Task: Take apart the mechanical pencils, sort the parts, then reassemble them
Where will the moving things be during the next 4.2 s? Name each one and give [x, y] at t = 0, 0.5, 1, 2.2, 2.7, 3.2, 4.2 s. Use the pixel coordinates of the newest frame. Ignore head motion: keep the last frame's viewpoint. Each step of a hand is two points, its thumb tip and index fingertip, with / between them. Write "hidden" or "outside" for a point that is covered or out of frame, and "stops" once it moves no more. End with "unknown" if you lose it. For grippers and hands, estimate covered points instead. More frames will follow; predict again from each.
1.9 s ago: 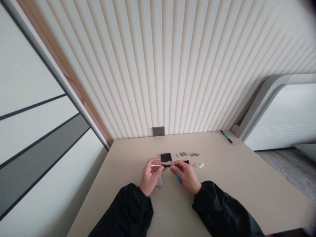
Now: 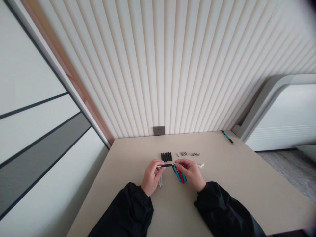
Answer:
teal pen barrel: [177, 174] [177, 174] [177, 174] [177, 174] [178, 175] [178, 176] [171, 170]
left hand: [163, 168]/[164, 166] [164, 168]/[165, 168] [164, 169]/[165, 168] [164, 169]/[165, 168] [164, 169]/[164, 164] [166, 168]/[163, 158] [163, 167]/[168, 166]
right hand: [176, 165]/[175, 163] [175, 166]/[173, 165] [173, 169]/[172, 165] [174, 168]/[173, 168] [174, 170]/[173, 174] [170, 175]/[170, 178] [175, 170]/[177, 174]

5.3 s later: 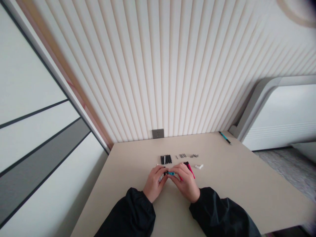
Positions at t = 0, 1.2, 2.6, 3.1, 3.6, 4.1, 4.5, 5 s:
teal pen barrel: [170, 173] [168, 172] [165, 168] [166, 168] [169, 177] [169, 179] [171, 181] [171, 183]
left hand: [168, 176]/[170, 171] [165, 173]/[169, 170] [163, 170]/[164, 167] [163, 171]/[165, 167] [167, 177]/[170, 174] [168, 179]/[171, 178] [168, 180]/[173, 178] [168, 180]/[173, 180]
right hand: [170, 176]/[168, 173] [189, 172]/[185, 169] [173, 169]/[169, 165] [173, 170]/[167, 163] [170, 170]/[165, 168] [170, 171]/[167, 172] [170, 171]/[168, 172] [169, 173]/[167, 175]

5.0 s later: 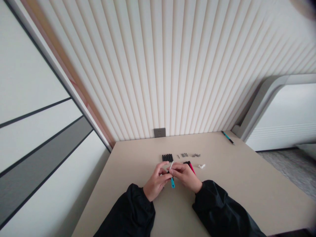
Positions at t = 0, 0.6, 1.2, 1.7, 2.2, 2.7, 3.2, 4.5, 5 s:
black pen grip with white refill: [169, 171] [175, 164] [181, 165] [181, 166] [181, 165] [180, 164] [180, 163] [180, 167] [178, 166]
teal pen barrel: [172, 182] [166, 171] [164, 161] [163, 161] [168, 166] stops
left hand: [169, 179]/[174, 179] [165, 174]/[169, 172] [158, 165]/[161, 162] [157, 164]/[160, 161] [161, 168]/[165, 165] stops
right hand: [170, 172]/[168, 174] [178, 159]/[175, 161] [178, 163]/[174, 163] [178, 164]/[174, 164] [177, 165]/[173, 161] [179, 166]/[175, 158] [178, 166]/[176, 155] [178, 163]/[175, 161] [178, 162]/[178, 169]

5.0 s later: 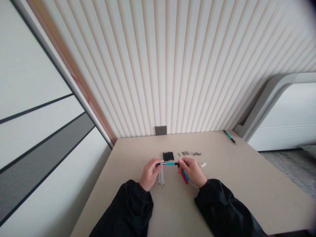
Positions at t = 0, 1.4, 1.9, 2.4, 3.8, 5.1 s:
black pen grip with white refill: [178, 164] [174, 160] [175, 163] [175, 161] [178, 172] [180, 173]
teal pen barrel: [167, 164] [163, 161] [165, 162] [165, 161] [179, 157] [182, 163]
right hand: [179, 160]/[179, 167] [177, 163]/[175, 161] [178, 162]/[179, 171] [177, 163]/[175, 161] [180, 159]/[177, 159] [185, 156]/[185, 173]

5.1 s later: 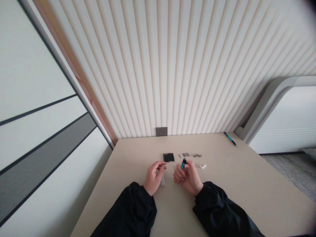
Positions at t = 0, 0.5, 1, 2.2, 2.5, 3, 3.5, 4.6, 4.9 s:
black pen grip with white refill: [181, 174] [180, 176] [179, 176] [176, 175] [217, 152] [229, 145] [231, 148] [230, 140] [231, 141]
teal pen barrel: [183, 165] [182, 166] [182, 168] [169, 169] [210, 145] [225, 140] [226, 140] [226, 134] [226, 136]
left hand: [165, 165]/[167, 165] [166, 166]/[167, 165] [166, 166]/[168, 165] [166, 167]/[167, 166] [165, 168]/[168, 166] [166, 168]/[168, 165] [166, 168]/[168, 166] [162, 165]/[165, 163] [156, 161]/[159, 159]
right hand: [186, 157]/[186, 175] [184, 159]/[185, 176] [184, 160]/[184, 178] [173, 173]/[167, 164] [213, 152]/[210, 148] [227, 144]/[226, 142] [232, 149]/[230, 148] [232, 142]/[230, 142] [230, 141]/[229, 139]

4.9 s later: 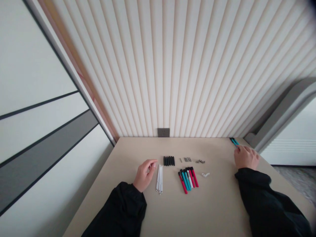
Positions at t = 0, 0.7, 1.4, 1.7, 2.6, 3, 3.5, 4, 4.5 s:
black pen grip: [174, 161] [174, 161] [175, 161] [175, 160] [167, 171] [165, 172] [164, 167] stops
small metal spring: [181, 160] [181, 160] [181, 160] [181, 160] [181, 160] [181, 160] [181, 160] [179, 161] [171, 169]
left hand: [155, 165]/[158, 162] [162, 178]/[165, 176] [163, 177]/[165, 177] [163, 177]/[165, 177] [163, 176]/[165, 170] [162, 173]/[163, 171] [161, 171]/[161, 168] stops
right hand: [238, 149]/[237, 146] [176, 169]/[173, 164] [175, 165]/[175, 164] [176, 164]/[177, 165] [171, 176]/[171, 177] [173, 174]/[171, 171] [182, 162]/[182, 165] [181, 161]/[180, 164] [174, 170]/[172, 171]

